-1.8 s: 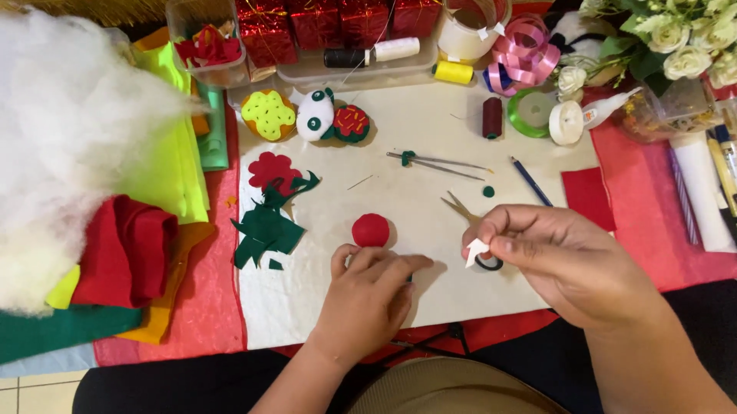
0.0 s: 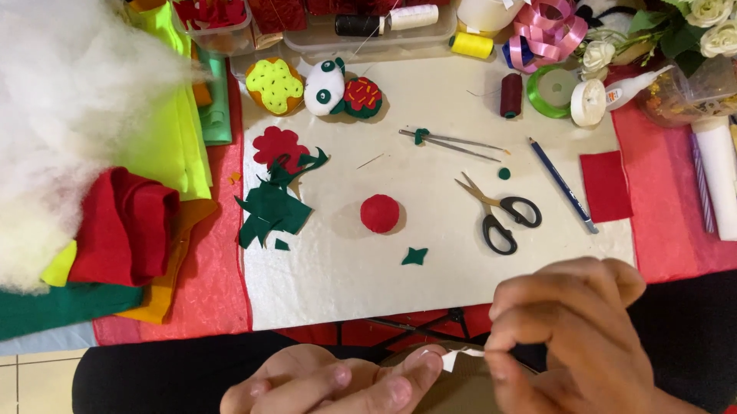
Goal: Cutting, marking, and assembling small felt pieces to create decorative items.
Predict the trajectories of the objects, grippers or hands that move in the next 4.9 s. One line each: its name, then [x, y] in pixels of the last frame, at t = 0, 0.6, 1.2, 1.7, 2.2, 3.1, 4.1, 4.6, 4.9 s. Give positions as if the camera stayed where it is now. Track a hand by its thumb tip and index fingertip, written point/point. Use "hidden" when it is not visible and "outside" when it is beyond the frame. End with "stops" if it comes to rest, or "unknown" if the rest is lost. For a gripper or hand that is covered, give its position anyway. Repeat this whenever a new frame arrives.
small green felt star: [415, 256] [415, 256] [413, 256] [418, 250] [431, 288] outside outside outside outside
small white tape piece: [471, 352] [448, 259] [417, 253] [425, 248] [462, 295] outside outside outside outside
small white tape piece: [448, 360] [367, 180] [382, 181] [379, 184] [410, 209] [525, 375] outside outside outside
left hand: [430, 341]/[394, 367] [407, 270]/[370, 203] [402, 264]/[381, 202] [417, 265]/[380, 202] [434, 302]/[400, 208] outside/[512, 382] outside outside outside
right hand: [489, 340]/[497, 361] [460, 259]/[457, 265] [431, 245]/[431, 250] [438, 241]/[438, 246] [456, 284]/[448, 281] outside outside outside outside

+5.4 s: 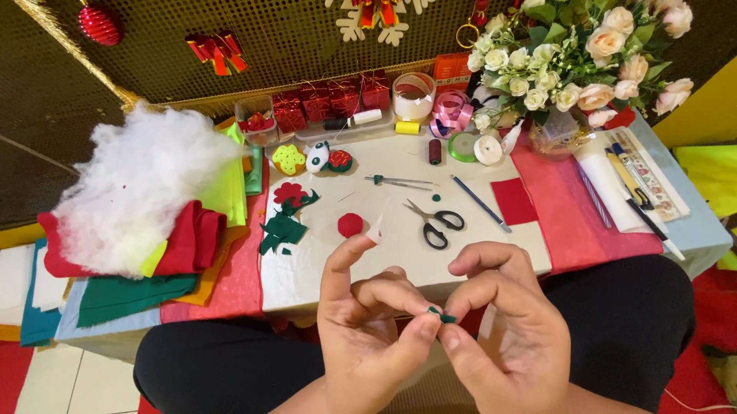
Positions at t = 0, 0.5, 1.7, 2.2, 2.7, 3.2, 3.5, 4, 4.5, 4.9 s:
small green felt star: [442, 315] [445, 358] [435, 308] [439, 320] [432, 322] [430, 323] [431, 323] [435, 316] [448, 315] [446, 318]
small white tape piece: [438, 330] [443, 345] hidden hidden hidden hidden hidden hidden hidden hidden
small white tape piece: [375, 230] [425, 240] [453, 316] [452, 326] [438, 329] [435, 332] [433, 330] [432, 323] [448, 321] [450, 316]
left hand: [432, 317]/[373, 238] [446, 351]/[422, 243] [429, 323]/[442, 289] [423, 323]/[449, 298] [426, 339]/[448, 306] [430, 347]/[449, 308] [443, 347]/[452, 307] [437, 340]/[444, 286] [433, 347]/[414, 264] [432, 345]/[417, 266]
right hand: [447, 324]/[449, 321] [470, 279]/[462, 246] [465, 306]/[467, 309] [460, 320]/[467, 324] [446, 320]/[455, 321] [442, 324]/[451, 325] [439, 323]/[451, 325] [441, 324]/[451, 318] [455, 326]/[461, 320] [452, 335]/[457, 323]

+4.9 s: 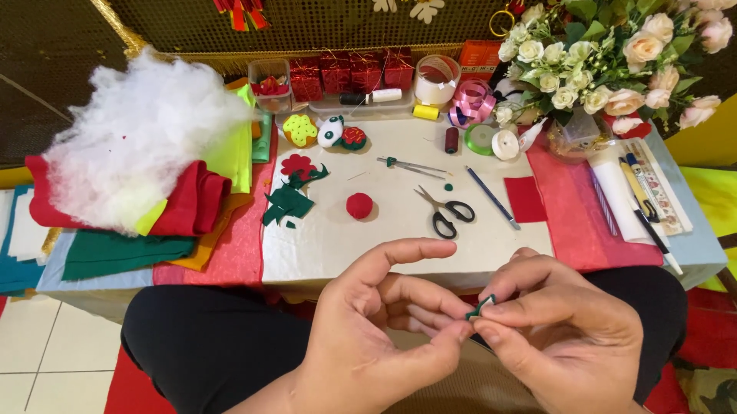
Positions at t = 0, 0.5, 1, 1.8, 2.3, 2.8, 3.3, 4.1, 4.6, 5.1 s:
small green felt star: [480, 307] [479, 308] [478, 308] [491, 315] [483, 304] [427, 253] [396, 254] [375, 230] [390, 243] [385, 249]
small white tape piece: hidden hidden hidden hidden hidden hidden [393, 254] [374, 228] [388, 241] [381, 247]
small white tape piece: [485, 306] [482, 307] [481, 309] hidden hidden hidden hidden [375, 239] [376, 233] [377, 229]
left hand: [468, 334]/[453, 251] [464, 325]/[452, 261] [460, 321]/[440, 263] [480, 331]/[455, 241] [465, 311]/[466, 298] [424, 258]/[411, 238] [389, 262]/[401, 241] [367, 232]/[368, 218] [390, 246]/[387, 236] [377, 256]/[379, 242]
right hand: [481, 325]/[491, 313] [480, 324]/[517, 294] [491, 319]/[497, 307] [509, 312]/[518, 309] [485, 310]/[493, 312] [423, 273]/[413, 262] [392, 260]/[382, 263] [476, 178]/[479, 170] [466, 82]/[457, 77] [457, 83]/[452, 84]

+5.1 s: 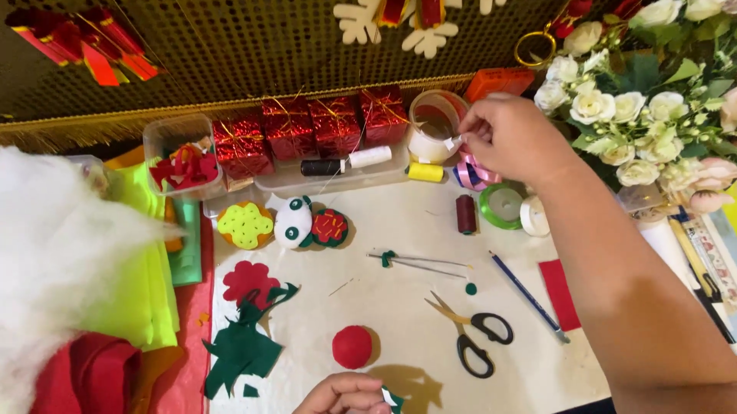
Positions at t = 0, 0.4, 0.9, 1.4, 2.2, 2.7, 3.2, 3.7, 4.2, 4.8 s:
small green felt star: [394, 401] [384, 409] outside outside outside outside outside outside outside outside
small white tape piece: [388, 398] [379, 401] outside hidden hidden hidden hidden hidden hidden outside
small white tape piece: [454, 141] [507, 139] hidden hidden hidden hidden hidden hidden hidden hidden
yellow utility knife: [699, 260] [699, 260] [699, 260] [699, 260] [699, 260] [699, 260] [699, 260] outside outside outside
left hand: outside/[382, 383] [377, 412]/[363, 378] outside outside outside outside outside outside outside outside
right hand: [470, 137]/[462, 137] [481, 133]/[479, 136] outside [526, 353]/[567, 304] [658, 311]/outside [730, 268]/outside [695, 269]/[734, 232] outside [725, 264]/outside outside

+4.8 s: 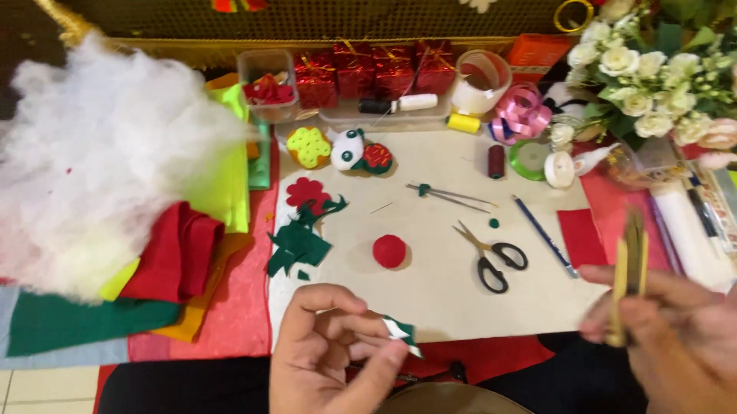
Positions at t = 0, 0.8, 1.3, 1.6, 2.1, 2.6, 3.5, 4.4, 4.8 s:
small green felt star: [402, 335] [437, 391] [442, 395] [442, 392] [448, 390] [448, 386] [449, 379] [449, 387] [449, 386]
small white tape piece: [395, 330] [437, 390] [446, 392] [441, 388] [445, 393] [446, 383] [444, 377] [447, 387] [448, 387]
small white tape piece: [413, 351] [432, 386] [447, 413] hidden hidden hidden [455, 389] hidden hidden
small white tape piece: hidden hidden [516, 262] [520, 264] [498, 261] [489, 260] [575, 366] [587, 401] outside
yellow utility knife: [629, 279] [487, 357] [506, 358] [503, 359] [491, 352] [496, 339] [477, 358] hidden hidden
left hand: [406, 344]/[365, 309] outside/[383, 322] [436, 410]/[409, 319] [454, 406]/[418, 322] [454, 410]/[417, 322] [456, 399]/[426, 322] [455, 389]/[407, 318] [459, 408]/[420, 331] [462, 410]/[422, 333]
right hand: [623, 301]/[598, 304] [453, 400]/[516, 234] [460, 390]/[530, 264] [453, 375]/[529, 264] [456, 391]/[507, 263] [456, 383]/[505, 265] [584, 361]/[502, 337] [473, 402]/[457, 369] [482, 413]/[460, 363]

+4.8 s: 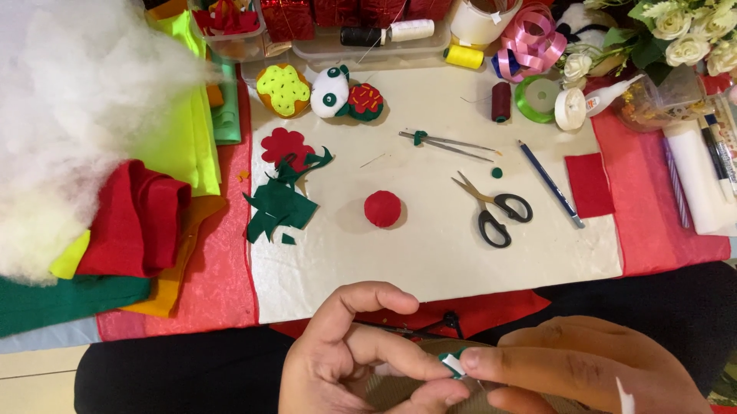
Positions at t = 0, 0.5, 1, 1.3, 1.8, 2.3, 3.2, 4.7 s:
small white tape piece: [625, 398] [626, 399] [615, 405] [607, 397] [600, 346] [610, 378] hidden [616, 409]
right hand: [491, 390]/[467, 340] [491, 392]/[470, 344] [490, 397]/[466, 351] [514, 394]/[476, 344] [600, 331]/[472, 346] [606, 370]/[483, 354] [493, 388]/[460, 346] [511, 376]/[483, 352]

